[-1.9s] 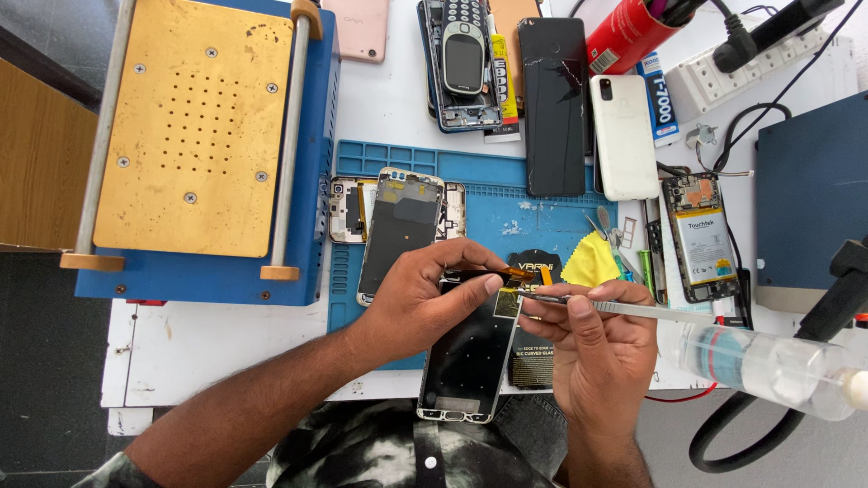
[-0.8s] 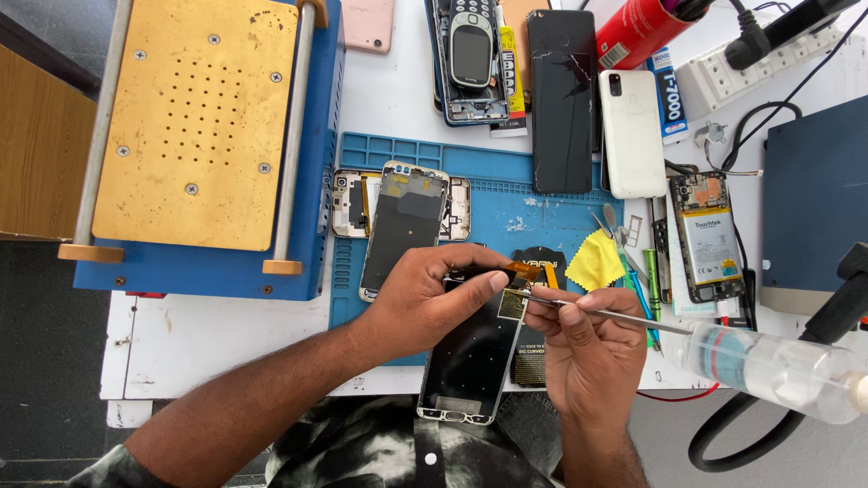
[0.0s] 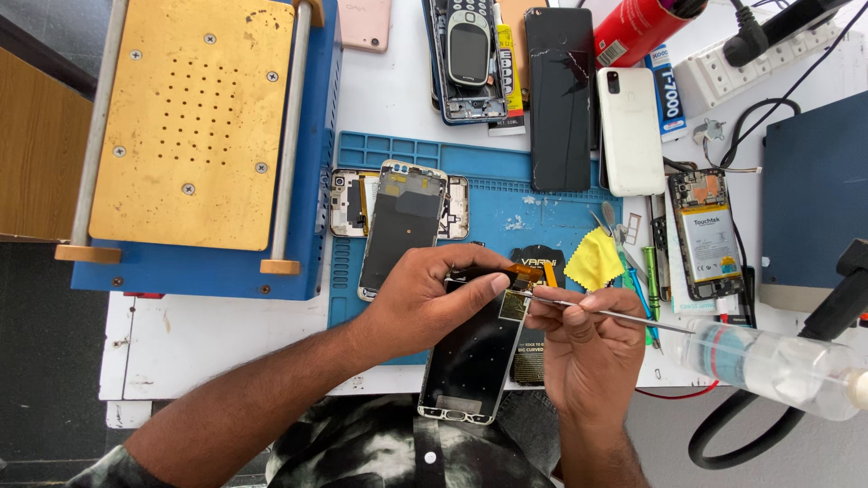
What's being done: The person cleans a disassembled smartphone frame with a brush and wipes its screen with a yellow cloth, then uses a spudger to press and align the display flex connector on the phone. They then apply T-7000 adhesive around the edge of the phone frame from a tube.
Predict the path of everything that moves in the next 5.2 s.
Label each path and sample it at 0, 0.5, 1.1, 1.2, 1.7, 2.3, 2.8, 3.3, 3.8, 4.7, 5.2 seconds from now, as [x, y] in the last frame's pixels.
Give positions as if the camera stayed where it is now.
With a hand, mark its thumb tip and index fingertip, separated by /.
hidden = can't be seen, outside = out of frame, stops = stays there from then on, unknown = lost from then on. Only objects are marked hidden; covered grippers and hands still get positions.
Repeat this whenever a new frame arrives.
phone display panel with orange flex cable: [473, 350] [472, 353] [473, 349] [473, 348] [472, 349] [473, 356] [472, 355] [472, 360] [477, 352] [484, 339] [482, 332]
metal tweezers: [605, 313] [595, 379] [624, 320] [623, 321] [613, 315] [659, 323] [559, 365] [616, 369] [572, 338] [607, 304] [581, 338]
left hand: [499, 284]/[509, 279] [498, 279]/[509, 279] [501, 286]/[511, 278] [500, 286]/[510, 279] [500, 286]/[512, 278] [501, 274]/[509, 275] [503, 281]/[512, 279] [504, 280]/[514, 280] [500, 276]/[510, 240] [506, 315]/[511, 227] [504, 311]/[513, 219]
right hand: [577, 310]/[584, 300] [561, 348]/[574, 343] [603, 314]/[611, 300] [601, 313]/[608, 299] [582, 311]/[590, 300] [616, 316]/[594, 294] [517, 333]/[523, 293] [579, 330]/[567, 296] [526, 335]/[518, 317] [554, 295]/[551, 274] [535, 310]/[539, 281]

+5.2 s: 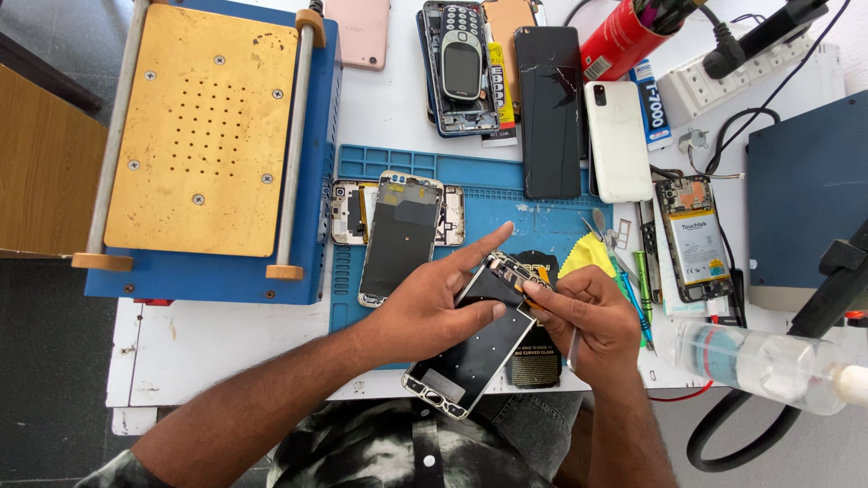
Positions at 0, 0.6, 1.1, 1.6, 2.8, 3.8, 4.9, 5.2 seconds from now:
phone display panel with orange flex cable: [479, 335] [479, 336] [484, 330] [475, 327] [498, 347] [494, 350] [440, 263] [414, 306]
metal tweezers: [575, 339] [555, 368] [587, 313] [569, 314] [591, 322] [587, 322] [641, 314] [603, 296]
left hand: [499, 313]/[506, 225] [497, 313]/[510, 229] [502, 323]/[517, 231] [494, 292]/[497, 275] [471, 271]/[511, 275] [503, 304]/[511, 299] [435, 227]/[445, 216] [405, 284]/[414, 264]
right hand: [530, 313]/[533, 285] [522, 371]/[520, 307] [549, 303]/[534, 290] [519, 303]/[518, 298] [541, 310]/[545, 301] [536, 317]/[538, 303] [630, 314]/[642, 284] [603, 312]/[612, 283]

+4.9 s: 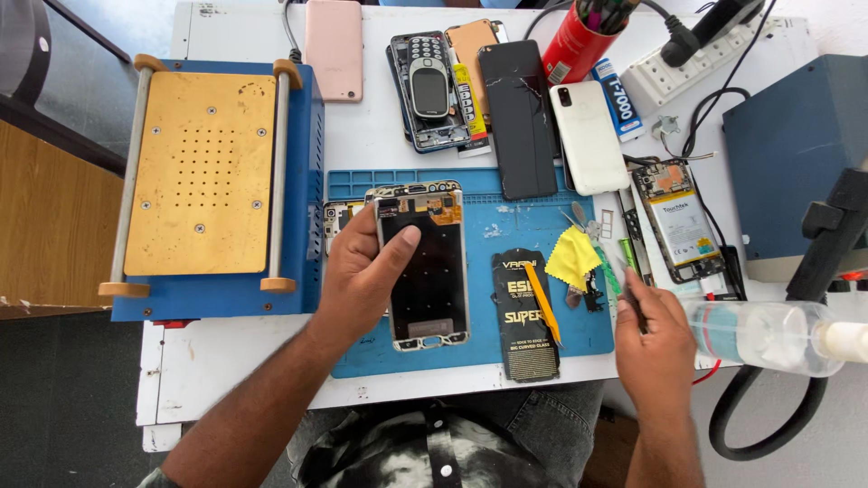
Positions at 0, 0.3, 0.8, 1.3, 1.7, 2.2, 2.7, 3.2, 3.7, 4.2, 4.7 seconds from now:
phone display panel with orange flex cable: [422, 266] [404, 310] [358, 391] [523, 371] [565, 366] [625, 334] [614, 343] [624, 318] [577, 289] [546, 288] [550, 289]
white phone frame with dark backing: [389, 248] [389, 248] [389, 248] [389, 248] [389, 248] [389, 254] [396, 266] [387, 359] [379, 343] [394, 329] [445, 335]
metal tweezers: [631, 298] [591, 284] [620, 246] [610, 239] stops
left hand: [413, 233]/[422, 222] [394, 290]/[403, 271] [324, 375]/[324, 339] [483, 372]/[471, 316] [494, 393]/[497, 367] [422, 304]/[367, 242] [365, 326]/[377, 253] [349, 437]/[377, 317] [385, 368]/[379, 313] [354, 323]/[388, 303] [404, 301]/[453, 280]
right hand: [623, 300]/[630, 270] [596, 301]/[600, 272] [615, 258]/[626, 231] [512, 353]/[529, 299] [578, 375]/[575, 308] [670, 358]/[600, 288] [667, 358]/[580, 292] [638, 314]/[598, 284] [585, 298]/[600, 257] [566, 290]/[592, 254] [423, 428]/[442, 288]

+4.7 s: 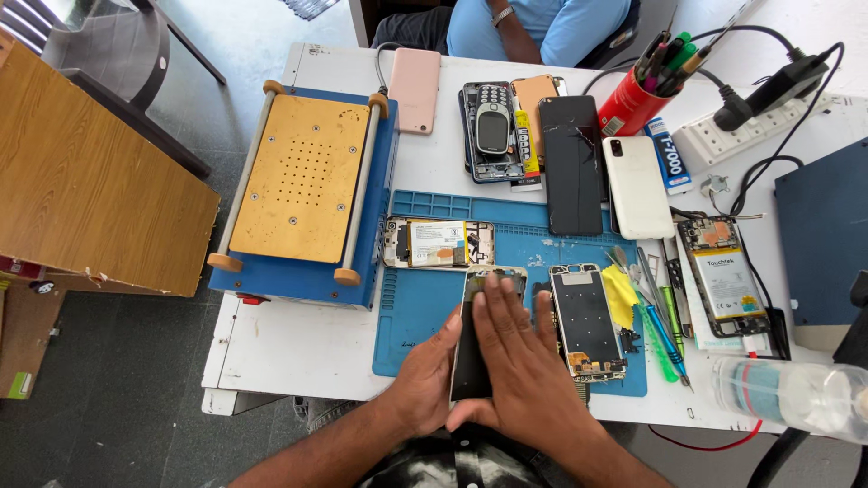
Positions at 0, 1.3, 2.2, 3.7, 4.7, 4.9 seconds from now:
white phone frame with dark backing: [484, 346] [426, 341] [430, 334] [438, 311] [430, 318] [430, 318]
blue T-7000 adhesive tube: [667, 155] [667, 155] [672, 110] [510, 366] [552, 384] [543, 375]
small white adhesive cap: hidden hidden hidden [488, 322] [473, 383] [468, 379]
left hand: [449, 312]/[495, 300] [382, 325]/[437, 309] [388, 315]/[442, 302] [455, 344]/[450, 291] [480, 396]/[469, 382] [478, 392]/[474, 378]
right hand: [453, 430]/[486, 303] [648, 145]/[648, 141] [656, 98]/[688, 102] [515, 380]/[507, 336] [617, 357]/[534, 345] [590, 339]/[532, 353]

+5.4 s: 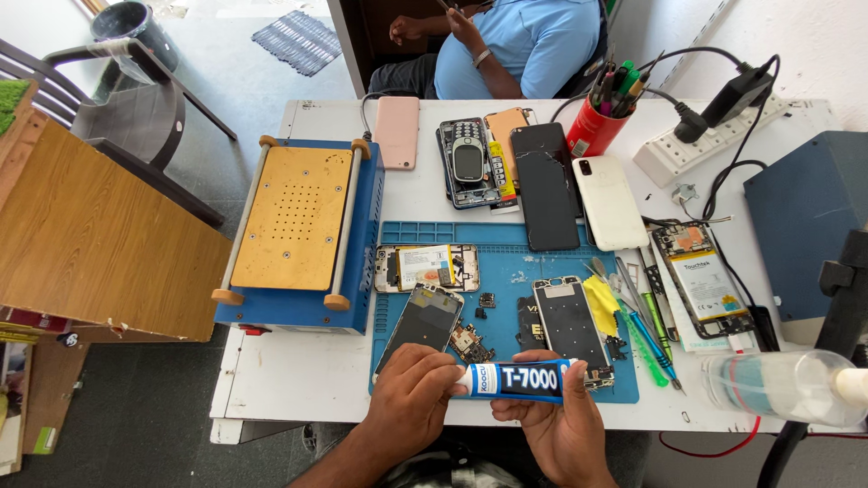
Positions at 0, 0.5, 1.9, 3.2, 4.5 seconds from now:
white phone frame with dark backing: [419, 336] [419, 336] [419, 336] [432, 286] [467, 314]
blue T-7000 adhesive tube: [522, 380] [534, 379] [587, 378] [609, 379] [594, 372]
small white adhesive cap: [452, 380] hidden [448, 235] [438, 232] [438, 232]
left hand: [462, 385]/[455, 376] [461, 387]/[455, 367] [440, 239]/[444, 232] [422, 322]/[433, 276] [428, 262]/[488, 258]
right hand: [586, 360]/[521, 357] [604, 363]/[536, 355] [662, 370]/[588, 355] [689, 377]/[612, 357] [651, 358]/[596, 346]

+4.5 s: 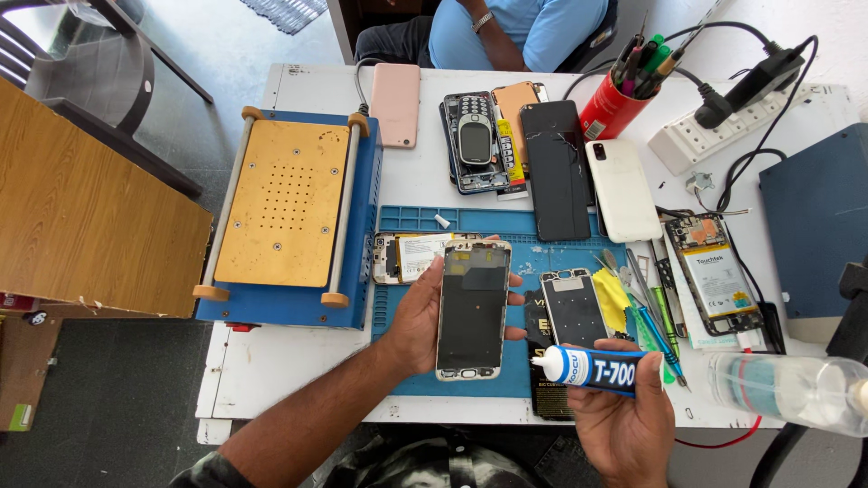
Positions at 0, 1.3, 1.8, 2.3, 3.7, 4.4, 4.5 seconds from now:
white phone frame with dark backing: [473, 309] [483, 328] stops
blue T-7000 adhesive tube: [602, 370] [568, 339] [536, 340] [535, 341] [551, 339] [567, 339] [567, 339]
left hand: [432, 254]/[496, 249] [441, 257]/[507, 250] [449, 265]/[515, 262] [451, 265]/[515, 262] [449, 267]/[509, 254] stops
right hand: [662, 357]/[606, 343] [630, 348]/[576, 314] [562, 362]/[546, 319] [555, 365]/[542, 322] [570, 363]/[561, 322] [581, 360]/[575, 322] [581, 360]/[575, 322]

